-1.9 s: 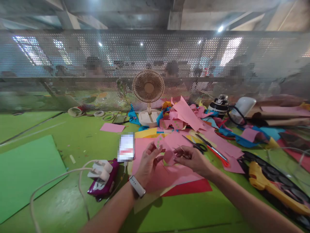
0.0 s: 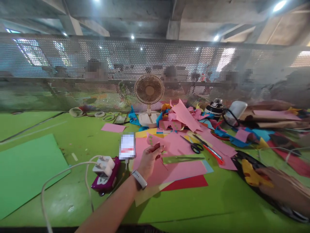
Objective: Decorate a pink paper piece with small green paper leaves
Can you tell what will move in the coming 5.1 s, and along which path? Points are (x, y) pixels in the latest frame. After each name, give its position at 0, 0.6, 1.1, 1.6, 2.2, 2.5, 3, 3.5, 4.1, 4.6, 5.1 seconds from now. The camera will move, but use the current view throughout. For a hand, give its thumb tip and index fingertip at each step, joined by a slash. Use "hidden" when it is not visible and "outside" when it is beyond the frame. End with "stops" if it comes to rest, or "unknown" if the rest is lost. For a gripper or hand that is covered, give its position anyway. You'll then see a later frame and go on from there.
yellow glue gun: (255, 176) (223, 162) (186, 145) stops

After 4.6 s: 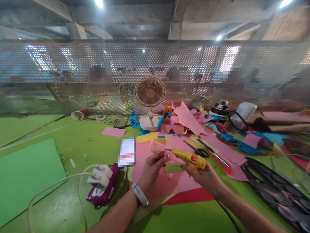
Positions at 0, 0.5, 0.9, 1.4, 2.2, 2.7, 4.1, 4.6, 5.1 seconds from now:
yellow glue gun: (191, 159) (191, 158) (192, 159) (192, 159) (192, 159) (209, 163) (215, 178) (231, 178) (279, 189)
right hand: (181, 167)/(183, 163) (181, 166)/(184, 163) (182, 165)/(184, 164) (182, 165)/(183, 164) (182, 165)/(181, 162) (205, 171)/(206, 166) (215, 189)/(211, 173) (240, 190)/(233, 174) (282, 197)/(282, 186)

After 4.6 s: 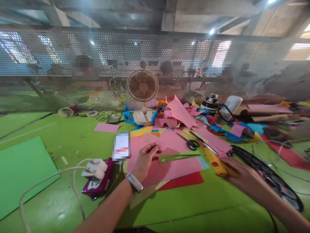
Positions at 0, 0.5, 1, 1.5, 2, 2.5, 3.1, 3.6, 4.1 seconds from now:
small pink paper piece: (155, 142) (155, 141) (152, 140) (148, 138) (148, 137) (148, 139) (149, 139) stops
metal tweezers: (186, 155) (186, 155) (186, 155) (186, 155) (186, 155) (179, 137) (169, 148) stops
yellow glue gun: (217, 164) (256, 169) stops
light green paper strip: (174, 157) (174, 157) (174, 157) (174, 157) (174, 157) (179, 134) (171, 142) stops
left hand: (159, 146)/(160, 145) (159, 147)/(160, 146) (157, 145)/(156, 144) (152, 142)/(151, 140) (152, 142)/(151, 140) (153, 143)/(153, 142) (153, 143)/(153, 142) (154, 143)/(154, 143) (154, 144)/(155, 144)
right hand: (224, 173)/(219, 161) (257, 176)/(258, 167) (193, 152)/(192, 152) (195, 142)/(195, 141) (190, 157)/(188, 155) (188, 140)/(187, 143) (176, 151)/(173, 151) stops

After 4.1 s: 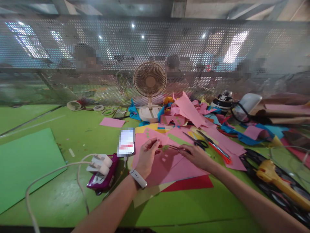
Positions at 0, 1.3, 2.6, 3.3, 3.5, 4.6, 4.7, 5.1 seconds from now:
left hand: (161, 142)/(161, 142) (161, 142)/(161, 141) (162, 142)/(161, 142) (161, 142)/(161, 142) (161, 143)/(161, 142) (166, 145)/(164, 143) stops

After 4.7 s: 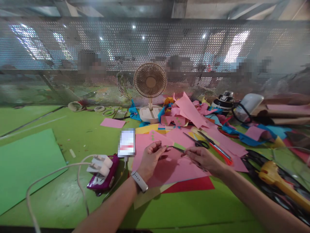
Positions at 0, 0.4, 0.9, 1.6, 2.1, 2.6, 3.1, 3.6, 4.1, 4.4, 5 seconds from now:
small pink paper piece: (162, 140) (162, 139) (163, 140) (163, 139) (165, 140) (167, 141) (167, 140) (167, 140) (177, 148) stops
metal tweezers: (180, 150) (180, 149) (181, 151) (183, 148) (183, 145) (184, 145) (185, 146) (188, 138) (188, 143) stops
small green paper leaf: (168, 148) (168, 148) (169, 149) (171, 147) (169, 141) (169, 141) (171, 142) (172, 142) hidden hidden hidden
left hand: (167, 146)/(164, 143) (167, 146)/(165, 143) (169, 148)/(168, 145) (168, 147)/(170, 146) (169, 148)/(171, 146) (171, 149)/(172, 148) (170, 149)/(173, 147) (171, 149)/(173, 148) (180, 158)/(181, 155) stops
right hand: (186, 152)/(183, 157) (186, 153)/(182, 157) (188, 152)/(185, 157) (191, 152)/(188, 157) (190, 149)/(186, 153) (191, 150)/(188, 154) (191, 151)/(188, 154) (194, 146)/(190, 148) (187, 149)/(184, 152) stops

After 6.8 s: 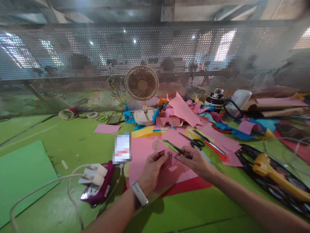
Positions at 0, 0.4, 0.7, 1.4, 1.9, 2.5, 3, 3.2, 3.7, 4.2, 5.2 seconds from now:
small pink paper piece: (163, 150) (163, 150) (163, 150) (163, 150) (163, 150) (159, 147) (159, 147) (159, 147) (159, 147) (159, 147) (155, 146)
metal tweezers: (175, 147) (176, 147) (176, 147) (176, 147) (176, 147) (178, 149) (178, 150) (178, 150) (178, 150) (178, 150) (188, 140)
left hand: (169, 155)/(169, 153) (169, 154)/(168, 152) (170, 155)/(169, 153) (170, 155)/(170, 155) (170, 155)/(170, 154) (165, 152)/(163, 149) (165, 153)/(164, 151) (165, 152)/(165, 151) (165, 152)/(165, 151) (165, 152)/(166, 150) (162, 150)/(161, 148)
right hand: (176, 156)/(177, 159) (176, 156)/(178, 159) (176, 156)/(178, 159) (176, 157)/(177, 160) (177, 156)/(179, 159) (187, 153)/(187, 159) (186, 154)/(187, 160) (186, 154)/(188, 160) (185, 154)/(188, 160) (185, 154)/(188, 161) (193, 144)/(193, 146)

